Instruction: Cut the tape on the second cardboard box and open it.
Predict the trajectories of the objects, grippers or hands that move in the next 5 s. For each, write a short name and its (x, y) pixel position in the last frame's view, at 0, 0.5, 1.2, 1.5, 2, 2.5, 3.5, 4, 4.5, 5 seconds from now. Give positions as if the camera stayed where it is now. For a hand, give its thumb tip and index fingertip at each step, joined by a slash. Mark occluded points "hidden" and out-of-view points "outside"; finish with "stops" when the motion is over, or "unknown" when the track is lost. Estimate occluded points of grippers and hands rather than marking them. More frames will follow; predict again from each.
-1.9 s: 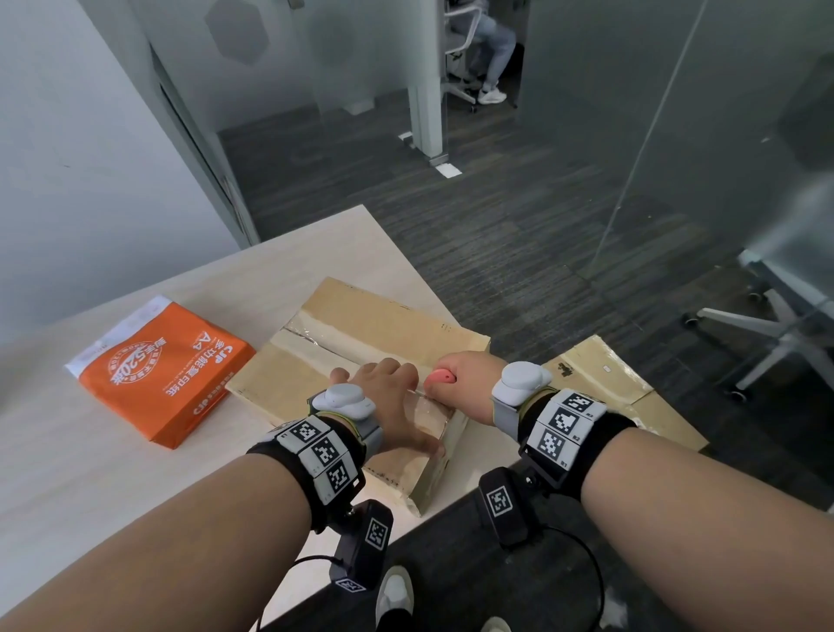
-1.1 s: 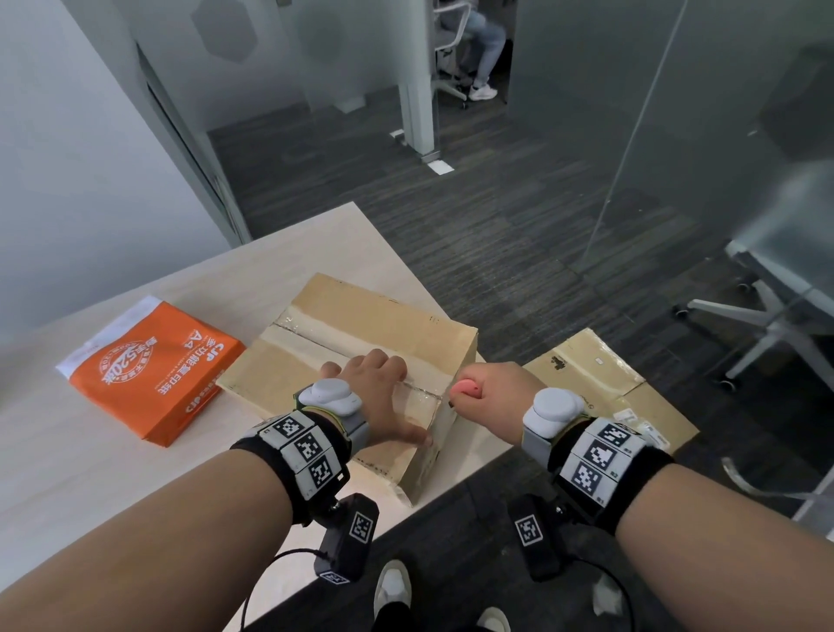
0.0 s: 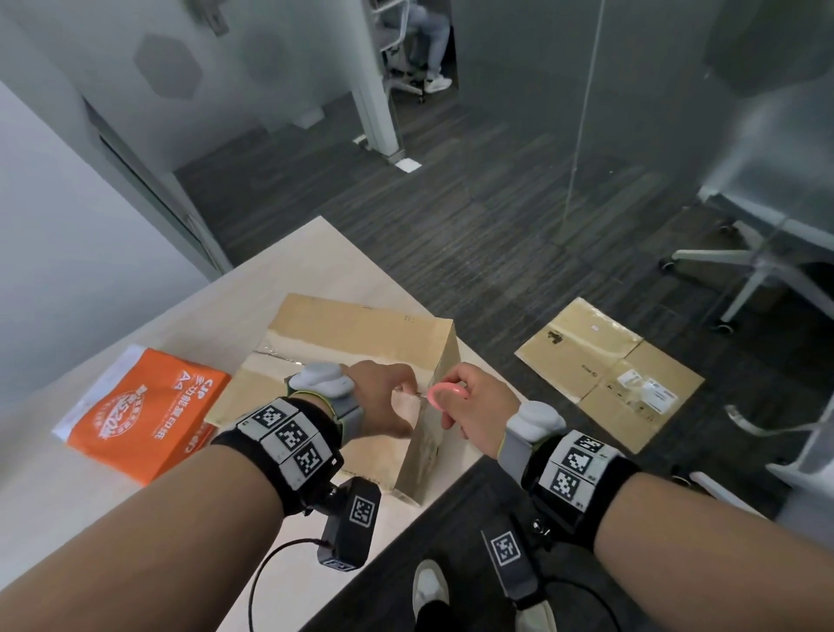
small pink box cutter: (446, 392) (442, 399) (472, 387) (471, 382) (462, 372) (462, 371) (465, 373) (460, 373) (457, 363) (458, 363)
left hand: (411, 430)/(413, 392) (413, 426)/(413, 389) (402, 390)/(416, 356) (407, 396)/(427, 330) (401, 403)/(452, 347) (401, 401)/(409, 387) (408, 392)/(451, 351) (410, 379)/(451, 331) (407, 370)/(414, 355) (406, 374)/(420, 348)
right hand: (437, 388)/(437, 395) (434, 397)/(438, 405) (462, 381)/(470, 389) (458, 378)/(469, 387) (453, 365)/(458, 372) (452, 366)/(458, 373) (457, 369)/(460, 376) (453, 367)/(455, 373) (451, 356)/(454, 361) (451, 358)/(453, 363)

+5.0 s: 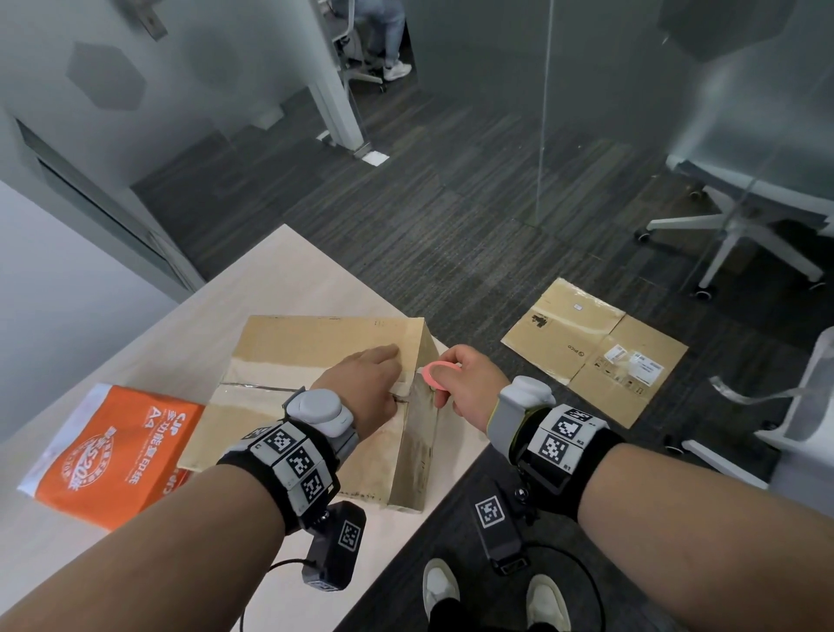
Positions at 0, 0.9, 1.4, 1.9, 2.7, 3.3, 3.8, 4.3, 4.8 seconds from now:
small pink box cutter: (437, 374) (433, 376) (433, 382) (436, 382) (445, 380) (420, 381) (412, 386) (410, 395) (409, 401)
left hand: (383, 392)/(397, 361) (412, 401)/(406, 354) (420, 417)/(412, 357) (381, 391)/(426, 354) (380, 381)/(406, 369) (392, 357)/(401, 368) stops
right hand: (429, 370)/(431, 375) (428, 374)/(429, 377) (428, 377)/(434, 380) (434, 378)/(437, 382) (439, 378)/(444, 382) (414, 376)/(413, 379) (407, 380)/(403, 377) (402, 388)/(415, 394) (403, 393)/(415, 401)

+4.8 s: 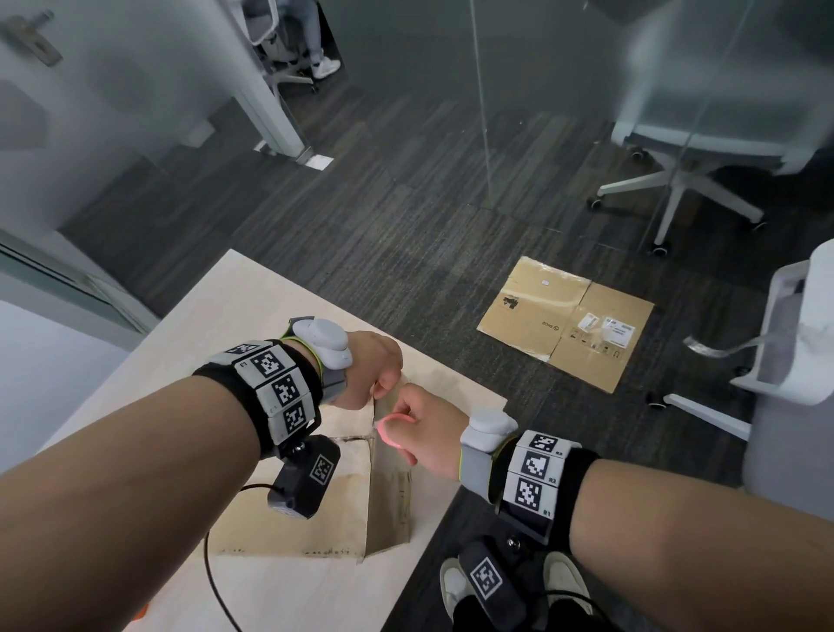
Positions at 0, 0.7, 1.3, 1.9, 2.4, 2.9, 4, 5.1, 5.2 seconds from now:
brown cardboard box: (297, 452) (281, 453) (306, 448) (323, 479) (249, 522) (275, 499) (271, 501) (279, 502) (279, 502)
small pink box cutter: (391, 427) (405, 432) (377, 415) (252, 521) (115, 582) (109, 565) (133, 552) (124, 579) (110, 578)
left hand: (371, 383)/(382, 389) (360, 370)/(387, 352) (229, 447)/(180, 450) (221, 511)/(203, 506) (166, 515)/(193, 526) (166, 525)/(178, 521) (200, 522)/(188, 515) (187, 549)/(176, 544) (175, 541)/(167, 538)
right hand: (384, 421)/(398, 426) (399, 430)/(413, 432) (378, 395)/(391, 403) (272, 486)/(283, 485) (174, 523)/(176, 541) (224, 601)/(244, 517) (198, 581)/(250, 542) (210, 517)/(237, 513) (237, 479)/(237, 478)

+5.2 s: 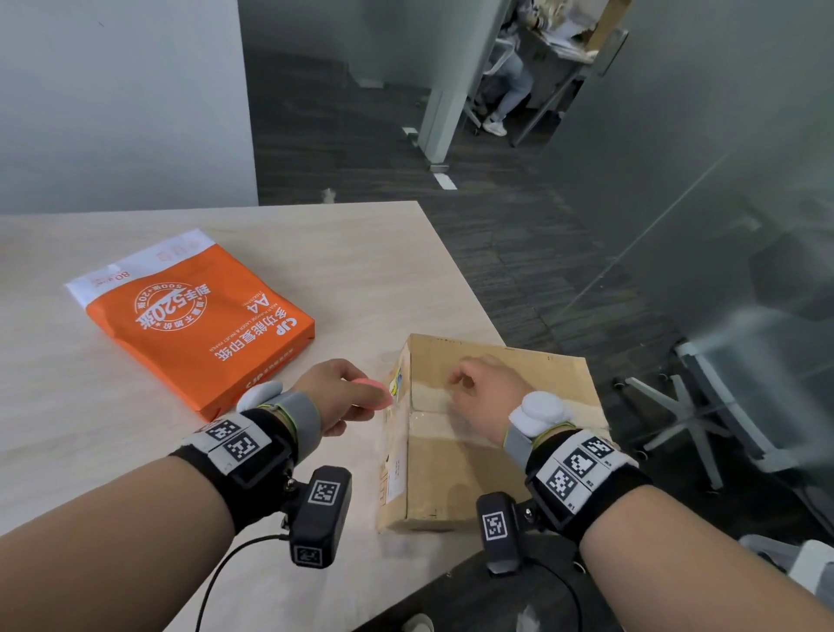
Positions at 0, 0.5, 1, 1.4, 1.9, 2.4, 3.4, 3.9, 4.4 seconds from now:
brown cardboard box: (495, 433) (493, 429) (496, 424) (494, 424) (493, 427) (489, 427) (571, 504) (542, 513) (552, 509)
small pink box cutter: (373, 390) (371, 379) (381, 375) (388, 382) (358, 392) (296, 458) (329, 493) (358, 524) (358, 524)
left hand: (389, 397)/(369, 387) (390, 383)/(369, 377) (399, 371)/(376, 371) (406, 384)/(385, 378) (373, 394)/(356, 384) (308, 462)/(296, 435) (535, 523)/(497, 539) (473, 575)/(499, 507) (476, 577)/(526, 513)
right hand: (456, 390)/(449, 389) (429, 424)/(414, 356) (432, 403)/(404, 333) (440, 404)/(406, 335) (433, 401)/(414, 343) (430, 407)/(419, 359) (606, 509)/(584, 504) (551, 561)/(543, 520) (562, 564)/(553, 513)

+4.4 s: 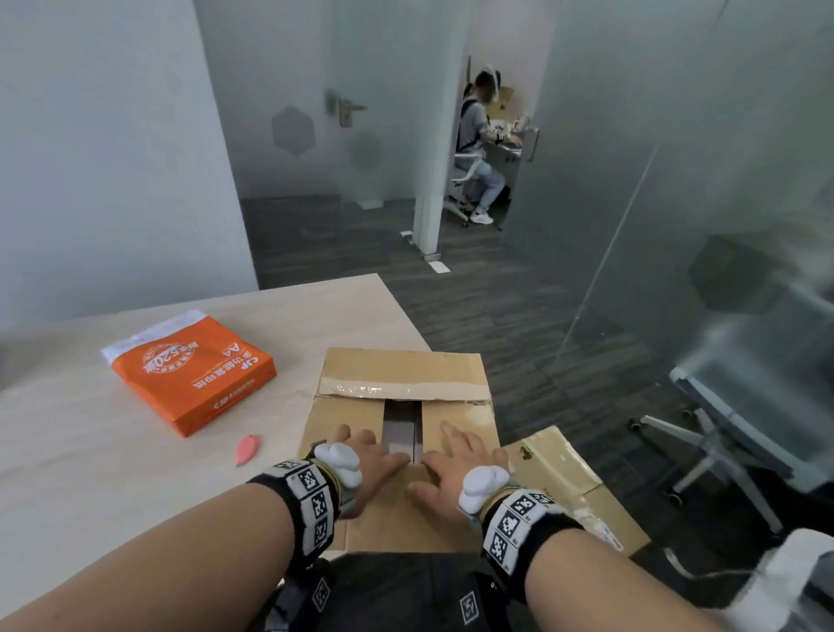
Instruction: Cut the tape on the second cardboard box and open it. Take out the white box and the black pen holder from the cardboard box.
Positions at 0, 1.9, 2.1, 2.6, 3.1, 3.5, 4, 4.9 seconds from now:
brown cardboard box: (401, 440) (377, 439) (376, 439) (387, 430) (389, 435) (387, 418) (390, 424) (397, 418)
bunch of long white product boxes: (401, 435) (401, 435) (401, 435) (401, 435) (401, 435) (401, 435) (401, 438) (381, 438)
left hand: (345, 501)/(399, 459) (313, 478)/(289, 439) (314, 477)/(282, 452) (305, 395)/(307, 364) (308, 392)/(310, 355) (307, 393)/(310, 355) (309, 397)/(308, 361) (312, 399)/(311, 356)
right hand: (415, 486)/(427, 462) (429, 494)/(466, 488) (415, 479)/(462, 490) (380, 381)/(391, 353) (391, 353)/(398, 348) (387, 343)/(384, 347) (410, 410)/(420, 406) (378, 400)/(386, 377)

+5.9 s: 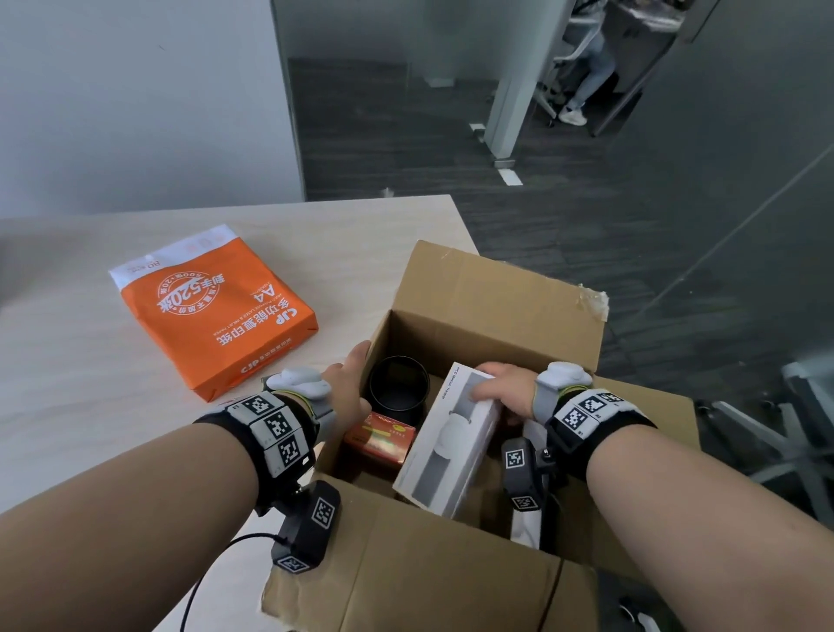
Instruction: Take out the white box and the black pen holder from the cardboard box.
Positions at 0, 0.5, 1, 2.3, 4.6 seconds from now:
bunch of long white product boxes: (450, 440) (474, 460) (469, 463) (443, 319) (206, 298)
black mesh pen holder: (397, 386) (397, 386) (397, 386) hidden (481, 398)
left hand: (361, 402)/(365, 340) (367, 398)/(367, 336) (401, 406)/(423, 369) (437, 342)/(447, 317) (391, 461)/(407, 443)
right hand: (467, 399)/(469, 392) (469, 399)/(498, 410) (458, 406)/(479, 386) (482, 264)/(484, 233) (489, 379)/(488, 391)

